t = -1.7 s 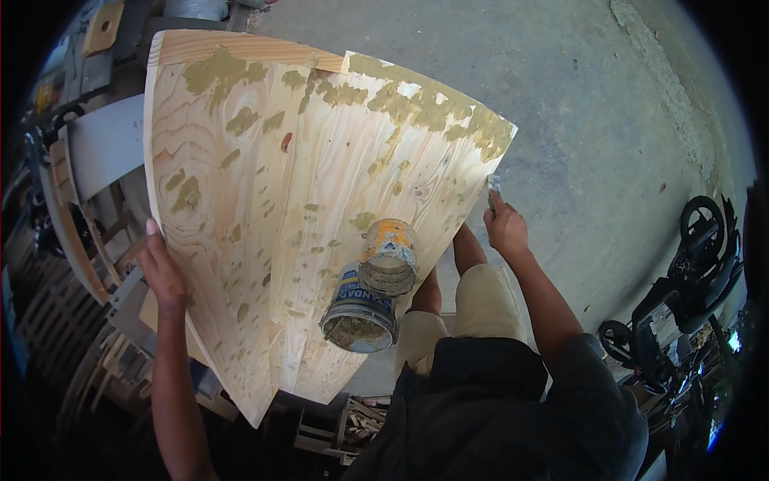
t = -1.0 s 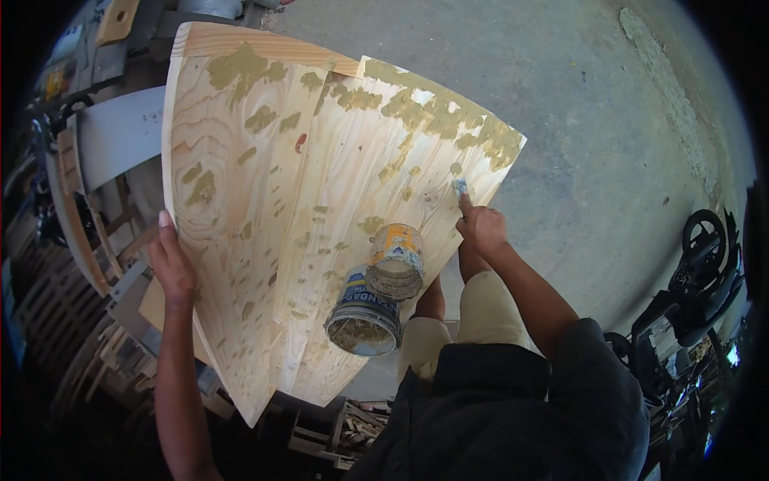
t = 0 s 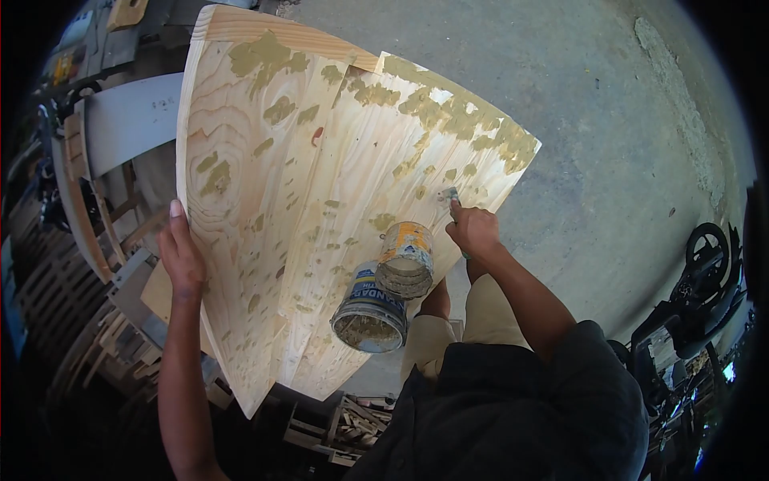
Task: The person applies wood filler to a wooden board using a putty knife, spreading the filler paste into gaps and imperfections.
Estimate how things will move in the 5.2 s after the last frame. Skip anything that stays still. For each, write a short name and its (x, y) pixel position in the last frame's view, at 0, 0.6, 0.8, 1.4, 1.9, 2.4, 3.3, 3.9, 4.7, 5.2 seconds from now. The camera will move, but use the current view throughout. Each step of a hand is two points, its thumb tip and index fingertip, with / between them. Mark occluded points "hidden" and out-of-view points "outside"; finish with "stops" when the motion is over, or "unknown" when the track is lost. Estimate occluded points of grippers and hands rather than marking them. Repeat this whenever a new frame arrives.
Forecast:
putty knife with teal handle: (454, 206) (446, 197) (447, 206) (429, 207) (428, 211) (411, 241) (378, 334) (358, 385) (468, 240) (478, 221)
left hand: (175, 206)/(187, 214) (173, 205)/(189, 218) (174, 206)/(190, 216) (174, 206)/(192, 216) (174, 205)/(190, 215) (176, 199)/(190, 214) (176, 200)/(195, 199) (172, 205)/(194, 207) (175, 200)/(185, 194) (176, 198)/(186, 196)
right hand: (456, 221)/(456, 196) (446, 218)/(448, 193) (449, 228)/(449, 204) (440, 229)/(433, 208) (438, 233)/(431, 210) (420, 260)/(408, 234) (379, 326)/(382, 324) (373, 387)/(365, 375) (465, 247)/(471, 226) (466, 236)/(475, 220)

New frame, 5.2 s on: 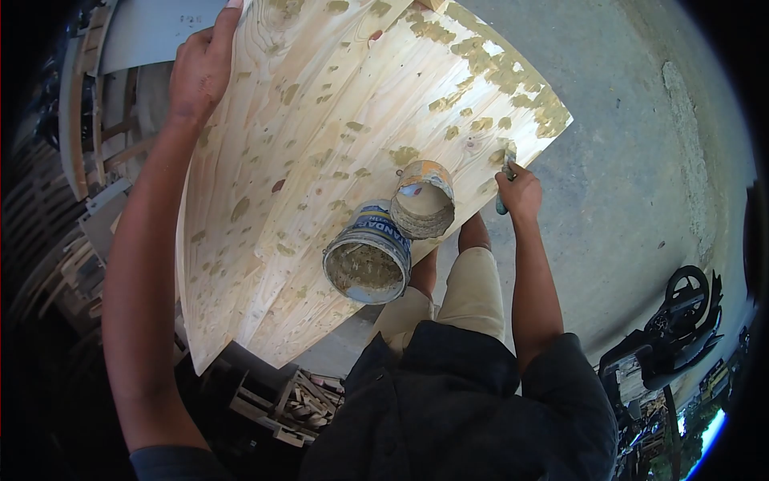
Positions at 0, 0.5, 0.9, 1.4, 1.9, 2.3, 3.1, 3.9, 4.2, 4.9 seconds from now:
putty knife with teal handle: (507, 171) (501, 171) (476, 202) (453, 136) (426, 80) (419, 77) (432, 124) (442, 99) (461, 72) (466, 76)
left hand: (233, 6)/(225, 37) (234, 5)/(229, 34) (234, 4)/(227, 35) (235, 4)/(227, 42) (239, 2)/(229, 50) (239, 5)/(233, 47) (279, 68)/(256, 41) (325, 183)/(301, 174) (320, 189)/(292, 189) (321, 191)/(295, 186)
right hand: (494, 182)/(503, 172) (495, 175)/(505, 165) (471, 207)/(479, 193) (462, 144)/(454, 132) (438, 92)/(430, 82) (423, 91)/(424, 86) (427, 125)/(433, 116) (434, 102)/(446, 91) (451, 75)/(464, 67) (456, 79)/(470, 71)

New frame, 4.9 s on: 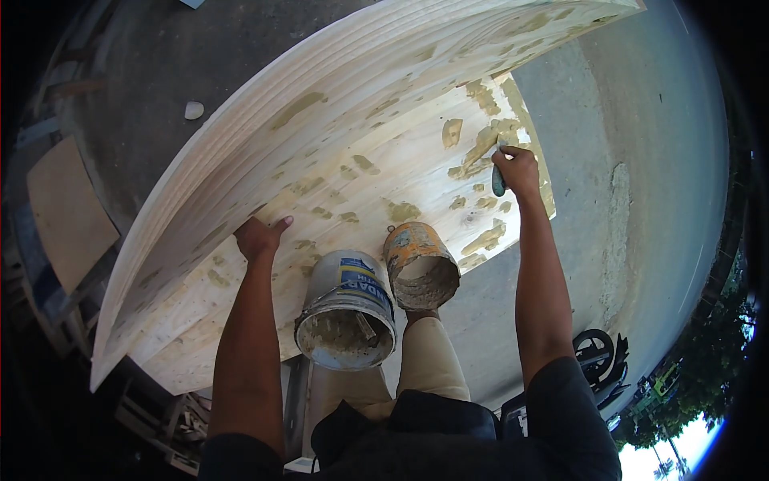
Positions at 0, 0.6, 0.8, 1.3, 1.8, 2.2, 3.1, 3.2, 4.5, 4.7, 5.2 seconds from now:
putty knife with teal handle: (500, 156) (460, 161) (430, 179) (475, 162) (413, 203) (364, 217) (407, 191) (371, 215) (360, 202) (369, 194) (428, 161)
right hand: (494, 157)/(501, 152) (453, 158)/(461, 159) (420, 179)/(430, 182) (467, 154)/(475, 149) (407, 197)/(417, 203) (363, 205)/(375, 205) (397, 182)/(407, 191) (362, 209)/(377, 214) (367, 204)/(382, 191) (374, 195)/(389, 183) (424, 168)/(442, 160)

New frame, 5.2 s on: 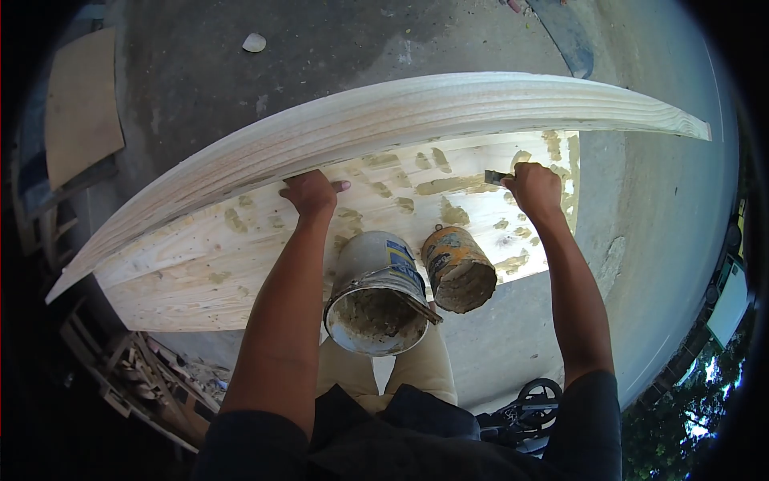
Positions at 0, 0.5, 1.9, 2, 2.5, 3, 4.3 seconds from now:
putty knife with teal handle: (502, 179) (491, 183) (493, 182) (470, 185) (579, 197) (560, 215) (528, 208)
right hand: (497, 185)/(514, 183) (495, 187)/(510, 185) (496, 188)/(514, 188) (479, 190)/(497, 189) (572, 202)/(579, 198) (559, 217)/(560, 209) (528, 211)/(526, 198)

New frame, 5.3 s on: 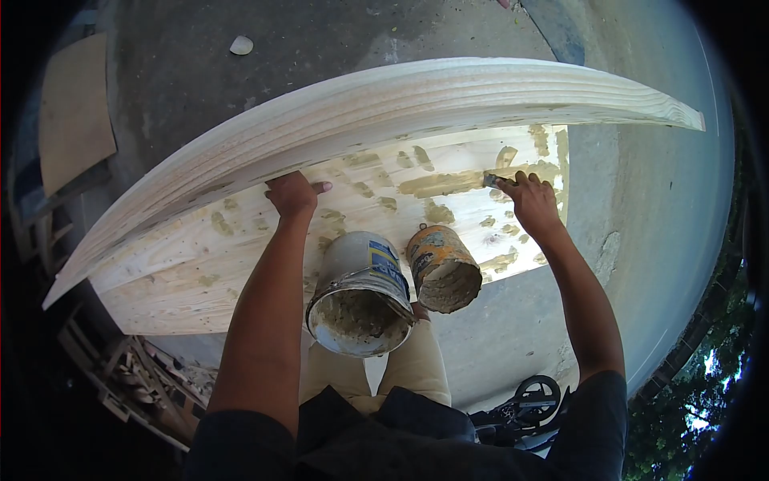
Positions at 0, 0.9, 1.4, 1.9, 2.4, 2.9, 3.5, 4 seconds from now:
putty knife with teal handle: (499, 182) (468, 196) (427, 154) (427, 160) (413, 157) (406, 164) (413, 146) (443, 147)
left hand: (329, 186)/(284, 160) (330, 185)/(285, 156) (326, 185)/(304, 153) (327, 183)/(272, 160) (327, 185)/(267, 160) stops
right hand: (515, 193)/(500, 183) (486, 207)/(473, 196) (437, 173)/(433, 154) (422, 170)/(424, 153) (401, 162)/(404, 141) (400, 163)/(403, 143) (405, 152)/(408, 128) (439, 153)/(441, 132)

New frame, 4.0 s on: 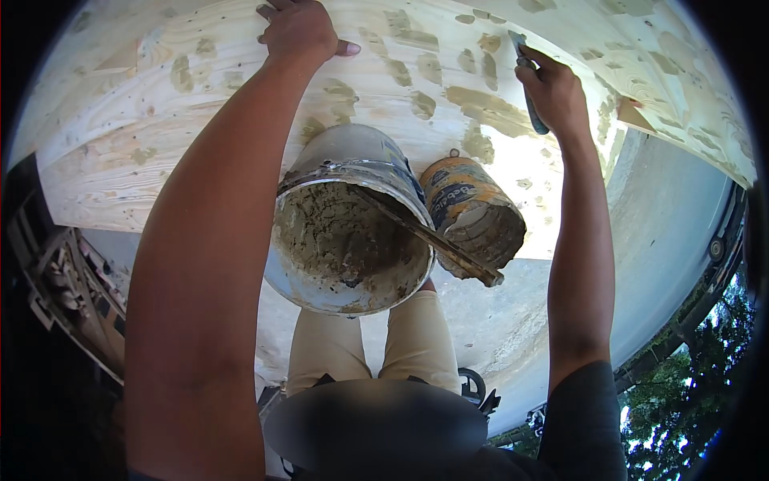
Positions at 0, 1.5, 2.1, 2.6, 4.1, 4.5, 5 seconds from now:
putty knife with teal handle: (526, 69) (571, 93) (551, 90) (551, 101) (568, 147) (567, 187) (565, 142)
right hand: (522, 70)/(526, 54) (569, 90)/(574, 80) (549, 92)/(554, 77) (549, 103)/(557, 89) (570, 141)/(568, 122) (572, 184)/(570, 168) (564, 142)/(571, 127)

